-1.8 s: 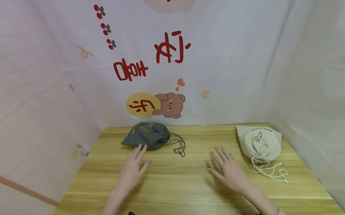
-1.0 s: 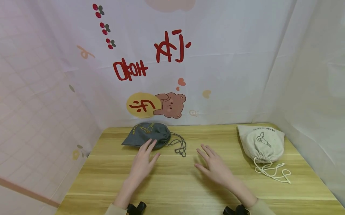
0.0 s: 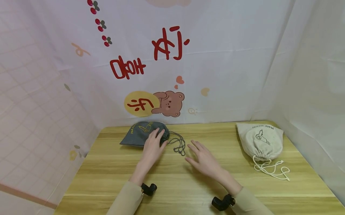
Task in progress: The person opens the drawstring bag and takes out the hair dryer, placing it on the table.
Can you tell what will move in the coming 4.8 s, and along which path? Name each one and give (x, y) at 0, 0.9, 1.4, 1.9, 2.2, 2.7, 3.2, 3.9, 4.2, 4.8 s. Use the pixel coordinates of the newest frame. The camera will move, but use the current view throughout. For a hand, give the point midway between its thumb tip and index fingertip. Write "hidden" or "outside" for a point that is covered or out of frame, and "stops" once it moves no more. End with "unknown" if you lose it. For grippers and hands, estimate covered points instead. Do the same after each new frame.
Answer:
dark gray drawstring bag: (145, 133) (145, 133) (146, 134) (153, 135) (158, 134) (162, 136) (163, 137) (166, 139) (168, 142) (168, 143)
left hand: (166, 137) (167, 137) (166, 140) (169, 146) (172, 149) (175, 153) (174, 157) (175, 161) (176, 165) (175, 166)
right hand: (187, 152) (184, 147) (182, 146) (178, 146) (177, 147) (178, 155) (177, 159) (180, 164) (183, 168) (181, 169)

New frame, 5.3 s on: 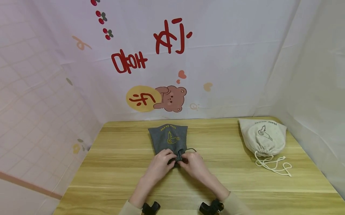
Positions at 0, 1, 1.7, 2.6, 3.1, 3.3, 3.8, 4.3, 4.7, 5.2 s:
left hand: (177, 161) (174, 159) (175, 158) (177, 154) (176, 157) (175, 156) (175, 154) (175, 153) (172, 151) (176, 152)

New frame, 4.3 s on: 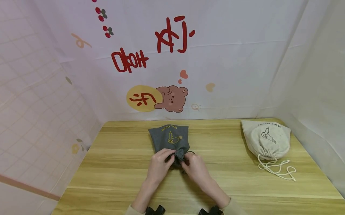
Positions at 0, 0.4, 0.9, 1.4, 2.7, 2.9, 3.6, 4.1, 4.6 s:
right hand: (183, 164) (185, 161) (186, 162) (181, 163) (188, 158) stops

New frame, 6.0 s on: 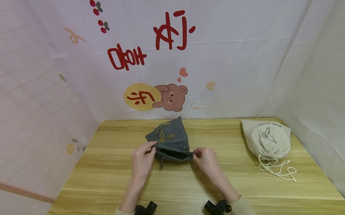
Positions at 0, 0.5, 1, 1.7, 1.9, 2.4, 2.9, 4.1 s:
left hand: (156, 146) (164, 148) (160, 150) (148, 145) (145, 145) (150, 147) (163, 150) (168, 151)
right hand: (194, 156) (186, 162) (192, 158) (190, 159) (189, 159) (190, 160) (187, 164) (182, 159)

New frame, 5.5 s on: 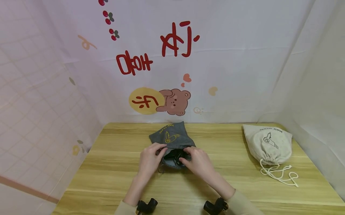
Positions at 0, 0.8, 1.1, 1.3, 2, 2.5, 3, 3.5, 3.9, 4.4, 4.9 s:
dark hair dryer: (176, 156) (176, 156) (176, 156) (177, 157) (178, 156) (179, 157) (179, 162) (178, 168) stops
left hand: (168, 148) (170, 155) (170, 152) (170, 151) (172, 151) (171, 148) (172, 151) (173, 165) (169, 167) (169, 164) (168, 163)
right hand: (182, 156) (181, 160) (180, 160) (181, 158) (184, 156) (187, 158) (189, 166) (189, 161) (189, 165) (188, 164) (189, 161)

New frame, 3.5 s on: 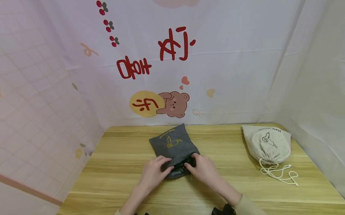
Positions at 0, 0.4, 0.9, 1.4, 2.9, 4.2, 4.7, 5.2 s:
dark gray drawstring bag: (174, 145) (174, 145) (173, 145) (173, 145) (173, 144) (175, 144) (172, 139) (172, 138)
dark hair dryer: (178, 168) (177, 168) (176, 166) (177, 166) (176, 168) (177, 167) (175, 164) (174, 162)
left hand: (173, 166) (169, 167) (169, 165) (168, 164) (167, 166) (163, 159) (160, 151) (159, 154)

